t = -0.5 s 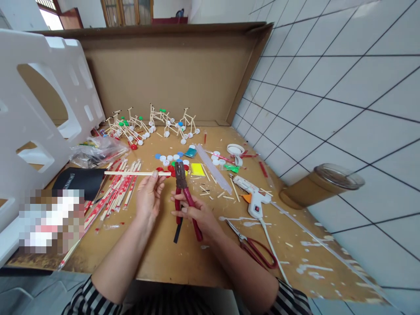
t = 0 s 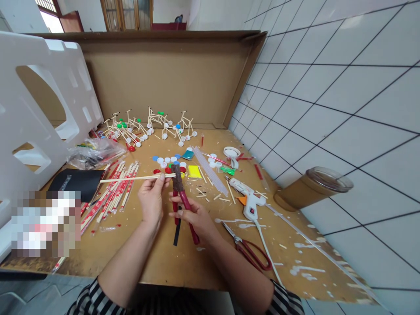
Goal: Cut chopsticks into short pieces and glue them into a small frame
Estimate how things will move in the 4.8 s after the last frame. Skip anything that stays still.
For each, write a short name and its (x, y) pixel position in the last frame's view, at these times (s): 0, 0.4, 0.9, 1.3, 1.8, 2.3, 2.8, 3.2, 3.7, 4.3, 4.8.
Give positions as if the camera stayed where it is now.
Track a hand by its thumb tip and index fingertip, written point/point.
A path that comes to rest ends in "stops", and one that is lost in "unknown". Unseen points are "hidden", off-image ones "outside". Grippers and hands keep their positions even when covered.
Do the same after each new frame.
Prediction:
wooden chopstick: (138, 179) (151, 207) (164, 194) (159, 205) (149, 191) (149, 196) (147, 196) (147, 196) (145, 196) stops
wooden chopstick: (138, 179) (168, 217) (194, 248) stops
red-handled cutting pliers: (182, 199) (186, 198) (190, 193) (186, 193) (181, 195) (182, 198) (181, 199) (180, 198) (179, 198) (177, 197) (176, 198)
left hand: (165, 173)/(163, 175) (176, 189)/(174, 180) (175, 182)/(174, 179) (175, 183)/(174, 180) (167, 185)/(165, 186) (170, 189)/(167, 188) (170, 187)/(166, 190) (169, 187)/(167, 188) stops
right hand: (175, 212)/(171, 200) (181, 208)/(176, 201) (183, 197)/(181, 192) (186, 209)/(179, 202) (186, 212)/(176, 206) (184, 215)/(172, 204) (184, 215)/(172, 205) (187, 214)/(174, 209) (184, 214)/(174, 195) (182, 211)/(173, 198) (180, 211)/(171, 195)

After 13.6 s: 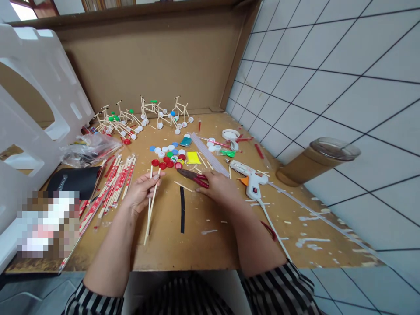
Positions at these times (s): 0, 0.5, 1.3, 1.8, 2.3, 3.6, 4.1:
wooden chopstick: (150, 201) (153, 202) (160, 209) (159, 212) (156, 204) (153, 197) (152, 198)
wooden chopstick: (152, 206) (159, 205) (162, 212) (161, 213) (158, 205) (154, 198) (153, 199)
red-handled cutting pliers: (198, 179) (201, 177) (209, 182) stops
red-handled scissors: (266, 229) (266, 229) (266, 229) (266, 229) (266, 229) hidden (248, 227)
left hand: (162, 176)/(164, 174) (164, 175)/(164, 177) (178, 186)/(180, 191) (182, 189)/(179, 193) (184, 193)/(187, 195) (178, 191)/(176, 194) (180, 190)/(174, 193)
right hand: (197, 189)/(202, 179) (201, 185)/(203, 174) (181, 180)/(179, 178) (180, 186)/(173, 180) (183, 190)/(178, 183) (218, 199)/(211, 193) (249, 226)/(245, 225)

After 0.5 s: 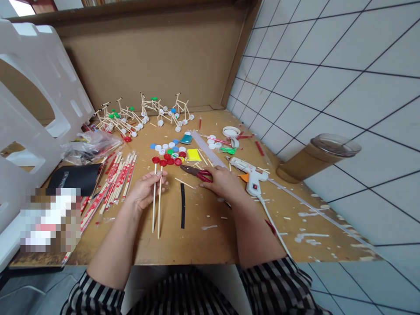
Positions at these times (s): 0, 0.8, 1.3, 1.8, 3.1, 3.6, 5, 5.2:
wooden chopstick: (154, 198) (162, 204) (160, 208) (157, 200) (154, 193) stops
wooden chopstick: (160, 201) (163, 208) (162, 208) (159, 201) (155, 194) stops
red-handled cutting pliers: (201, 174) (210, 178) stops
red-handled scissors: (269, 226) (269, 226) (269, 226) (269, 226) hidden (248, 223) (203, 198) (203, 198)
left hand: (165, 172)/(165, 173) (179, 182)/(181, 187) (183, 185)/(180, 189) (185, 188)/(187, 191) (179, 187)/(177, 190) (181, 186)/(175, 189) (179, 187)/(180, 190) (179, 188)/(182, 189)
right hand: (201, 182)/(204, 171) (182, 177)/(180, 175) (180, 182)/(174, 177) (184, 186)/(179, 179) (219, 194)/(212, 189) (249, 222)/(245, 221) (196, 191)/(180, 185) (195, 193)/(181, 187)

